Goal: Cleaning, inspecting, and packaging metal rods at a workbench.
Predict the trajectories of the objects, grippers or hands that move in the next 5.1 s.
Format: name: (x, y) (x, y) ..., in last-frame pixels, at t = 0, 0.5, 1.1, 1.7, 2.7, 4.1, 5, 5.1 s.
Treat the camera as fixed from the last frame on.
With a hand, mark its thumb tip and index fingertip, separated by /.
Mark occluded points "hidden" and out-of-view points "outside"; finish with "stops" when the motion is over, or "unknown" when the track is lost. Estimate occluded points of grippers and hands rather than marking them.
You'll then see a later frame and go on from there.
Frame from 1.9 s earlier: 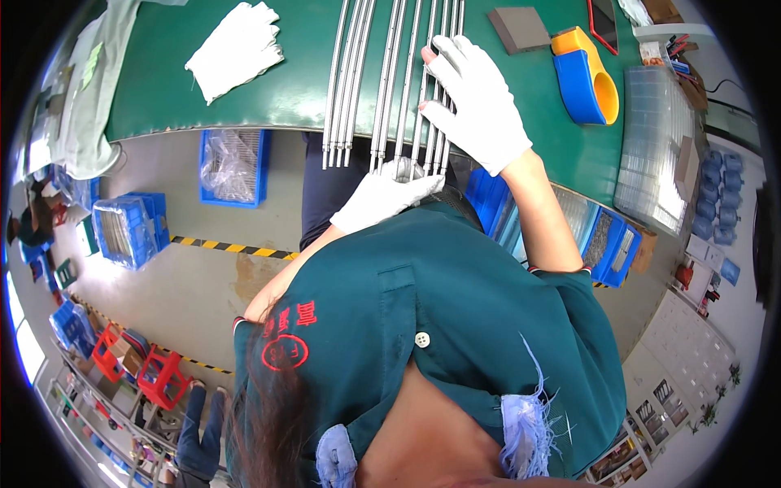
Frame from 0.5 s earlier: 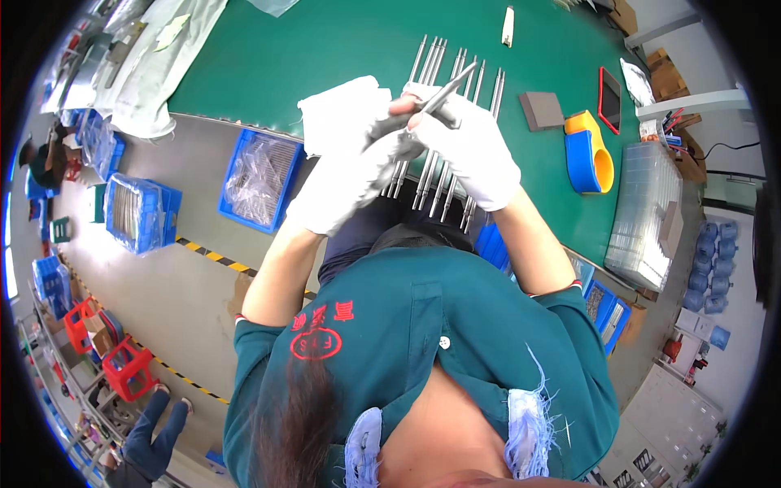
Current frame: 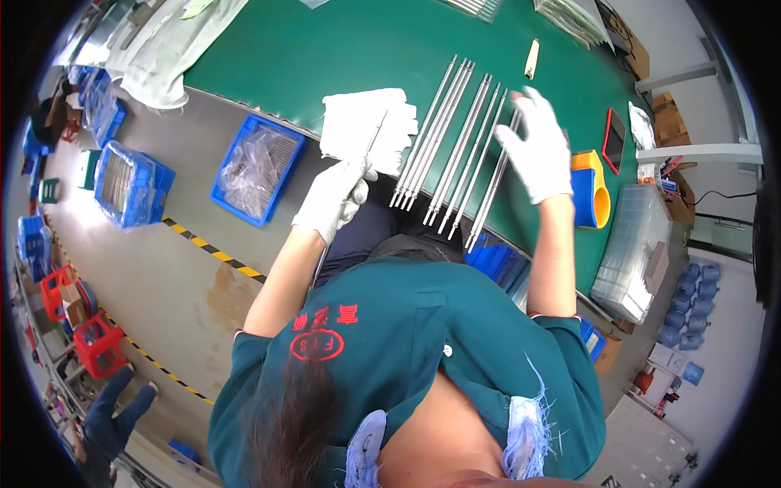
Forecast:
gray sanding block: (552, 140) (550, 135) (483, 117) (383, 113) (376, 114) (395, 113) (413, 122) (437, 125)
left hand: (362, 158)/(370, 179) (365, 160)/(375, 177) (368, 162)/(378, 177) (378, 158)/(386, 175) (382, 163)/(384, 182) (374, 150)/(385, 183) (383, 154)/(381, 181) (384, 155)/(381, 182)
right hand: (497, 132)/(514, 101) (544, 144)/(558, 125) (493, 140)/(516, 99) (419, 128)/(401, 96) (409, 129)/(391, 93) (422, 127)/(410, 100) (438, 135)/(424, 104) (455, 143)/(445, 112)

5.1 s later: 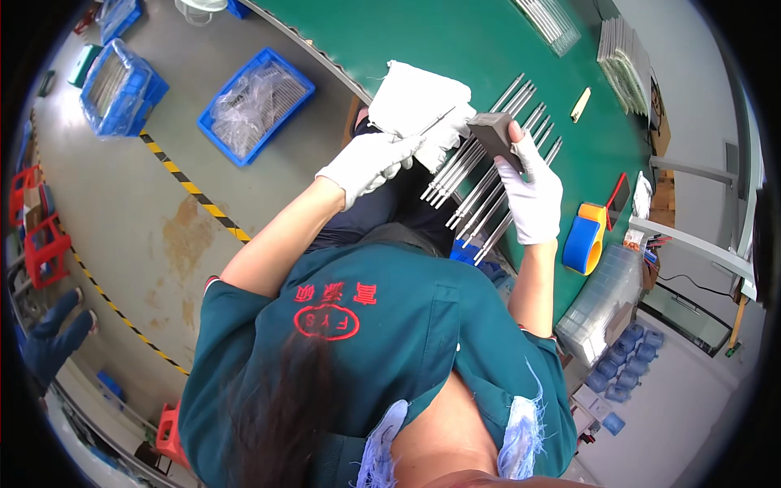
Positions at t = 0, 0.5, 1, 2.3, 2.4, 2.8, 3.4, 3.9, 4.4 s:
gray sanding block: (494, 135) (470, 122) (489, 139) (464, 123) (460, 114) (586, 161) (575, 193) stops
white wiping cloth: (417, 107) (417, 107) (417, 107) (417, 107) (417, 107) (417, 107) (463, 116) (420, 49) (426, 57)
metal rod: (384, 160) (384, 160) (385, 156) (384, 152) (383, 153) (388, 150) (594, 259) (551, 203) (539, 193)
metal rod: (486, 221) (486, 221) (486, 221) (486, 221) (486, 221) (486, 221) (486, 221) (486, 221) (524, 193)
left hand: (421, 140)/(406, 165) (416, 148)/(407, 163) (411, 144)/(396, 163) (402, 147)/(396, 145) (402, 146)/(397, 141) (395, 153)/(396, 141) (508, 217)/(517, 188) (420, 73)/(426, 47) (408, 167)/(409, 161)
right hand: (495, 156)/(501, 124) (476, 141)/(476, 107) (493, 164)/(500, 126) (466, 142)/(466, 101) (463, 137)/(462, 94) (578, 174)/(597, 150) (530, 244)/(528, 204) (496, 206)/(496, 191) (484, 186)/(498, 153)

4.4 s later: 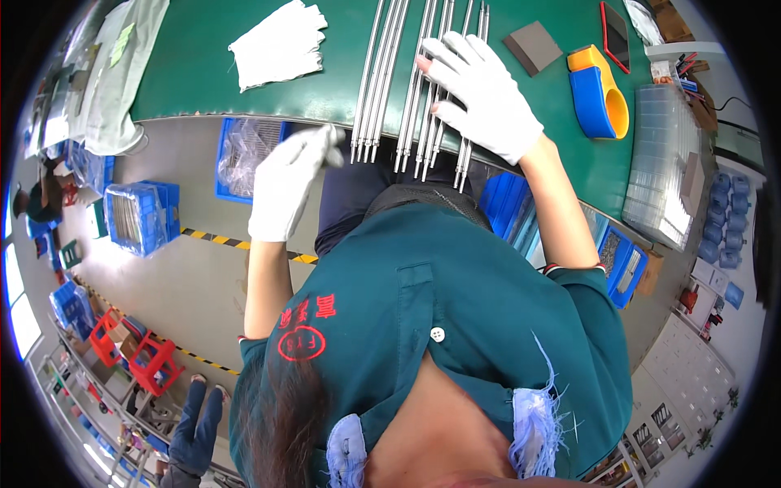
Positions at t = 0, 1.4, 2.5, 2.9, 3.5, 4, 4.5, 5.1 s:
gray sanding block: (532, 48) (532, 48) (532, 48) (532, 48) (532, 48) (532, 48) (517, 60) (514, 57)
white wiping cloth: (278, 46) (278, 46) (295, 48) (287, 88) stops
metal rod: (449, 79) (394, 142) stops
metal rod: (434, 91) (407, 89) (602, 35) (314, 132) (315, 146) (308, 157) (302, 165) (287, 163)
metal rod: (428, 93) (390, 78) stops
left hand: (332, 144)/(337, 136) (411, 191)/(406, 196) (304, 82)/(304, 61) (344, 123)/(363, 148) (342, 133)/(360, 162) (325, 124)/(349, 151) (309, 122)/(330, 146) (296, 104)/(311, 123)
right hand: (435, 105)/(422, 65) outside (662, 60)/(655, 33) (358, 62)/(342, 57) (343, 92)/(336, 89) (431, 51)/(436, 15) (515, 67)/(538, 38) (521, 73)/(530, 34)

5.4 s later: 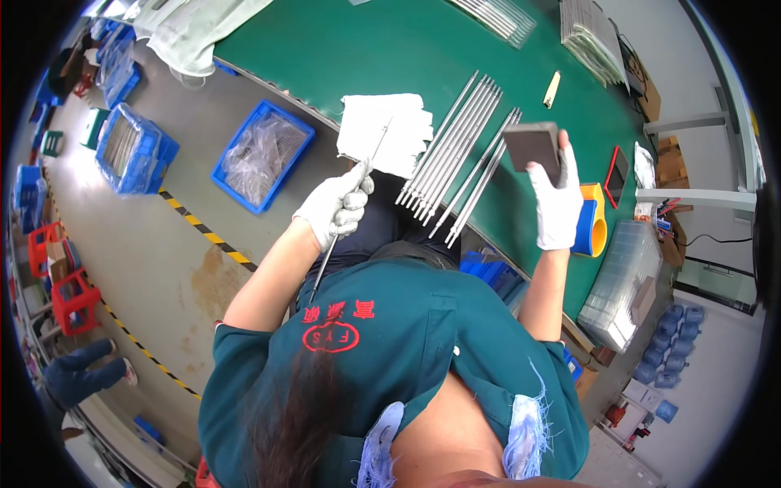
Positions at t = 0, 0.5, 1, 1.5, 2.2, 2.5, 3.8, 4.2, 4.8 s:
gray sanding block: (532, 148) (438, 117) (417, 120) (385, 100) (421, 122) (415, 116) (385, 103) (394, 103) (549, 174)
metal rod: (348, 205) (359, 187) (363, 186) (360, 190) (363, 190) (360, 191) (362, 187) (363, 181) (328, 180)
left hand: (361, 161)/(364, 187) (370, 157)/(379, 184) (371, 163)/(390, 178) (371, 161)/(391, 184) (376, 167)/(391, 185) (381, 171)/(392, 183) (384, 165)/(388, 183) (384, 171)/(389, 180) (349, 176)/(350, 179)
right hand: (527, 164)/(553, 133) (447, 139)/(457, 95) (432, 134)/(426, 99) (411, 121)/(402, 89) (437, 136)/(430, 103) (440, 133)/(432, 99) (413, 126)/(402, 91) (418, 125)/(407, 91) (542, 181)/(551, 155)

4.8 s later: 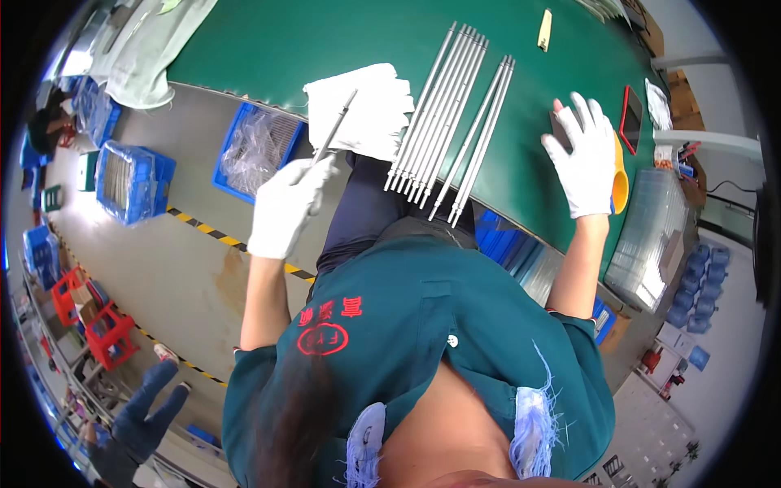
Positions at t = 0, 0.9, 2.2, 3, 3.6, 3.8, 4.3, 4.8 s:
white wiping cloth: (359, 110) (329, 39) (314, 52) stops
metal rod: (307, 177) (523, 154) (502, 142) (513, 141) (518, 117) stops
metal rod: (481, 140) (481, 140) (481, 140) (477, 141) (481, 132) (481, 126) (490, 114) (495, 109)
metal rod: (487, 143) (487, 143) (487, 143) (503, 138) (513, 115) stops
left hand: (332, 166)/(335, 167) (326, 41)/(331, 13) (446, 243)/(448, 235) (425, 254)/(444, 240) (435, 236)/(437, 224) (433, 236)/(439, 219) (425, 236)/(436, 220) (433, 238)/(441, 235)
right hand: (553, 136)/(560, 105) (497, 189)/(493, 175) (471, 209)/(469, 168) (475, 212)/(469, 176) (473, 206)/(467, 177) (467, 200)/(459, 174) (457, 206)/(455, 166) (458, 217)/(457, 176)

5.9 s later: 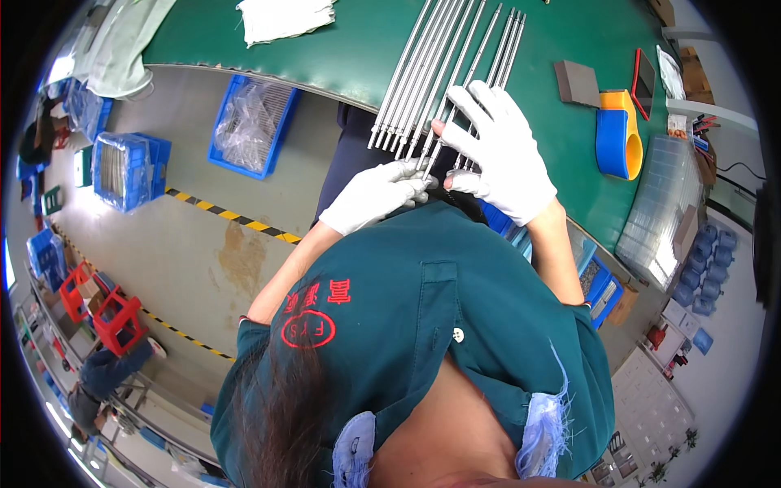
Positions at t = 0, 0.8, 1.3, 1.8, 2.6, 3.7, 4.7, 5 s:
metal rod: (484, 83) (492, 60) stops
metal rod: (409, 71) (409, 71) (409, 71) (409, 71) (409, 71) (409, 71) (439, 40) (444, 33)
metal rod: (416, 72) (416, 72) (416, 72) (416, 72) (416, 72) (432, 63) (446, 41) (451, 35)
metal rod: (423, 73) (423, 73) (423, 73) (423, 73) (430, 67) (449, 49) (453, 40) (453, 40)
metal rod: (431, 76) (431, 76) (431, 76) (443, 74) (460, 47) stops
metal rod: (437, 78) (439, 80) (453, 70) (464, 61) (466, 47) stops
metal rod: (451, 79) (468, 70) (473, 57) (473, 60) (473, 50) stops
left hand: (420, 181)/(421, 167) (415, 179)/(416, 161) (411, 174)/(414, 157) (415, 175)/(418, 163) (400, 167)/(405, 151) (399, 166)/(403, 150) (399, 162)/(405, 154) (396, 172)/(402, 151)
right hand: (445, 181)/(442, 123) (444, 181)/(438, 124) (437, 177)/(430, 117) (440, 180)/(432, 124) (420, 175)/(414, 112) (421, 177)/(418, 113) (420, 171)/(419, 109) (402, 173)/(390, 110)

